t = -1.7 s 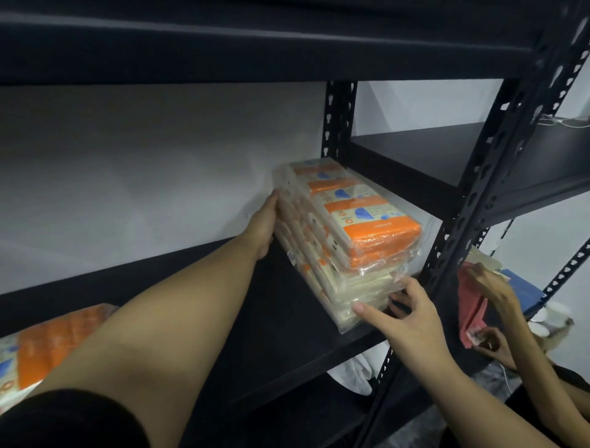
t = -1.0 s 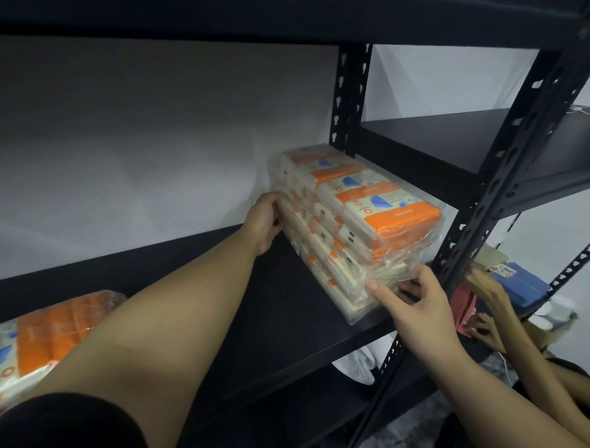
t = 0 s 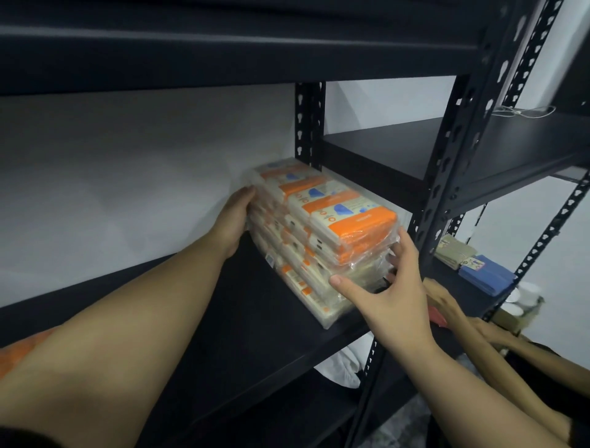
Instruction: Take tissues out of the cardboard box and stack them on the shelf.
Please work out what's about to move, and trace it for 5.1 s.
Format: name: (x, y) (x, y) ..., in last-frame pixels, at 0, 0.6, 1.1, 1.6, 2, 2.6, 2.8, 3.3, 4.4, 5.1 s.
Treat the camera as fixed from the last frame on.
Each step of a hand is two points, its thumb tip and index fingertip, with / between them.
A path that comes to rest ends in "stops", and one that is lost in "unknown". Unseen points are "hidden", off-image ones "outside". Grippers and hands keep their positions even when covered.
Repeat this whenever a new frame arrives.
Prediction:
orange-and-white tissue pack: (18, 353) (18, 353) (18, 353) (18, 353) (18, 353) (18, 353) outside outside (138, 279) (338, 170)
left hand: (254, 188)/(267, 191) (262, 182)/(281, 197) (266, 182)/(283, 198) (281, 218)/(272, 217) (305, 239)/(280, 225) (188, 329)/(174, 283) (88, 385)/(70, 329) (27, 445)/(21, 357) (126, 257)/(96, 227) (288, 154)/(273, 146)
right hand: (331, 281)/(389, 222) (322, 286)/(374, 218) (323, 289)/(378, 222) (331, 264)/(387, 216) (339, 258)/(374, 219) (252, 340)/(275, 286) (195, 376)/(219, 319) (88, 430)/(115, 368) (173, 367)/(233, 234) (349, 205)/(382, 143)

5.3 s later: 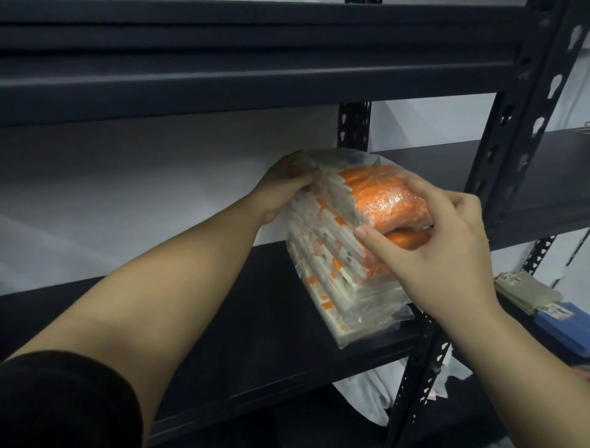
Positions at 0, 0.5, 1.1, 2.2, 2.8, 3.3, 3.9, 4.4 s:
stack of orange-and-white tissue packs: (346, 272) (346, 272) (346, 272) (346, 272) (346, 272) (369, 270) (368, 260) (369, 257)
left hand: (321, 176)/(315, 164) (320, 172)/(312, 161) (273, 318)/(270, 290) outside (354, 350)/(328, 314) (359, 333)/(334, 309) (349, 315)/(333, 297) (363, 310)/(334, 283)
right hand: (362, 231)/(406, 174) (366, 244)/(415, 183) (321, 366)/(334, 355) outside (371, 344)/(413, 311) (370, 325)/(404, 288) (366, 312)/(395, 275) (368, 304)/(399, 265)

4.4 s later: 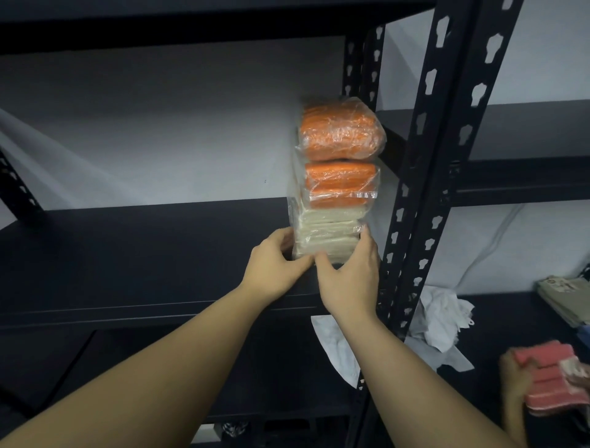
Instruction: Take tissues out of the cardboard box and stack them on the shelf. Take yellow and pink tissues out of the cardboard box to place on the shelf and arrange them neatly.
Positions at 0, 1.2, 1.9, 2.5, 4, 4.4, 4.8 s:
left hand: (318, 255)/(301, 230) (314, 210)/(306, 195) (314, 195)/(285, 172) (312, 166)/(294, 132) outside outside outside
right hand: (322, 249)/(364, 218) (328, 212)/(356, 181) (323, 189)/(382, 152) (341, 156)/(375, 124) outside outside outside

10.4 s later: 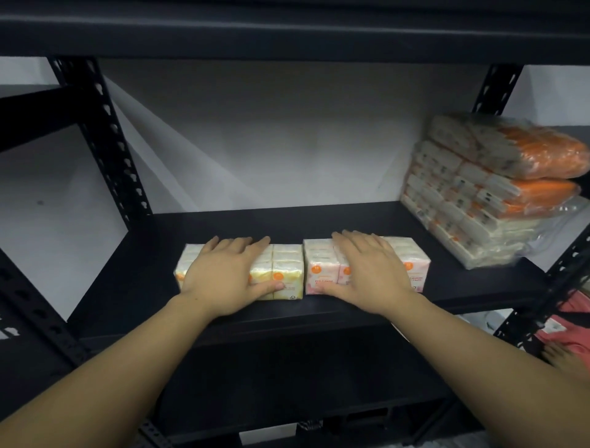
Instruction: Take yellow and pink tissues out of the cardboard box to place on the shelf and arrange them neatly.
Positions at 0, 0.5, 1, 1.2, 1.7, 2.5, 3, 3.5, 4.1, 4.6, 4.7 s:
yellow tissue multipack: (241, 271) (244, 245) (241, 212) stops
pink tissue multipack: (366, 266) (351, 235) (330, 204) (330, 204) (326, 212) stops
left hand: (281, 282)/(267, 234) (281, 249)/(265, 214) (271, 211)/(259, 187) (271, 214)/(254, 184) (256, 300)/(243, 272) outside outside outside outside outside outside
right hand: (317, 284)/(335, 234) (310, 251)/(325, 217) (296, 217)/(307, 190) (296, 220)/(306, 187) (296, 300)/(297, 273) outside outside outside outside outside outside

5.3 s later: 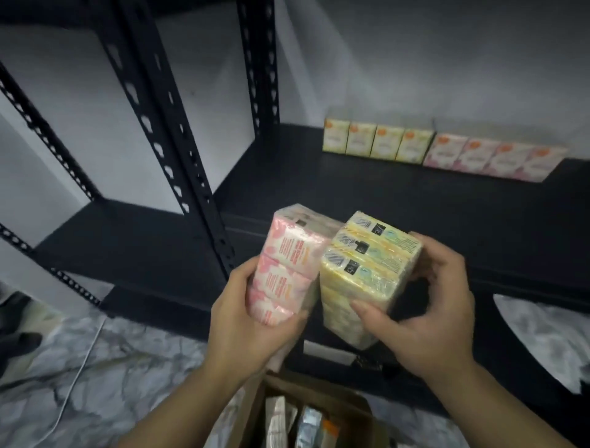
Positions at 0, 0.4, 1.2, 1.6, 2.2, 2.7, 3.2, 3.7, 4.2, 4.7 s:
pink tissue multipack: (290, 270) (320, 170) (337, 193) (335, 200) (358, 162) (329, 153) (318, 192) (321, 184) (319, 186) (328, 197)
yellow tissue multipack: (367, 275) (450, 190) (531, 224) (537, 223) (544, 223) (540, 217) stops
left hand: (311, 323)/(272, 264) (337, 217)/(306, 136) (367, 198)/(368, 165) (382, 206)/(380, 163) (424, 132)/(411, 60) (308, 123)/(306, 72) (296, 180)/(267, 143) (298, 177)/(285, 175) (337, 154)/(348, 143) (322, 181)/(311, 151)
right hand: (358, 303)/(404, 238) (476, 146)/(523, 91) (439, 208)/(446, 165) (443, 199)/(448, 169) (443, 176)/(446, 150) (347, 170)/(363, 143) (336, 195)/(350, 154) (351, 161)/(367, 130) (310, 181)/(350, 164) (356, 167)/(380, 158)

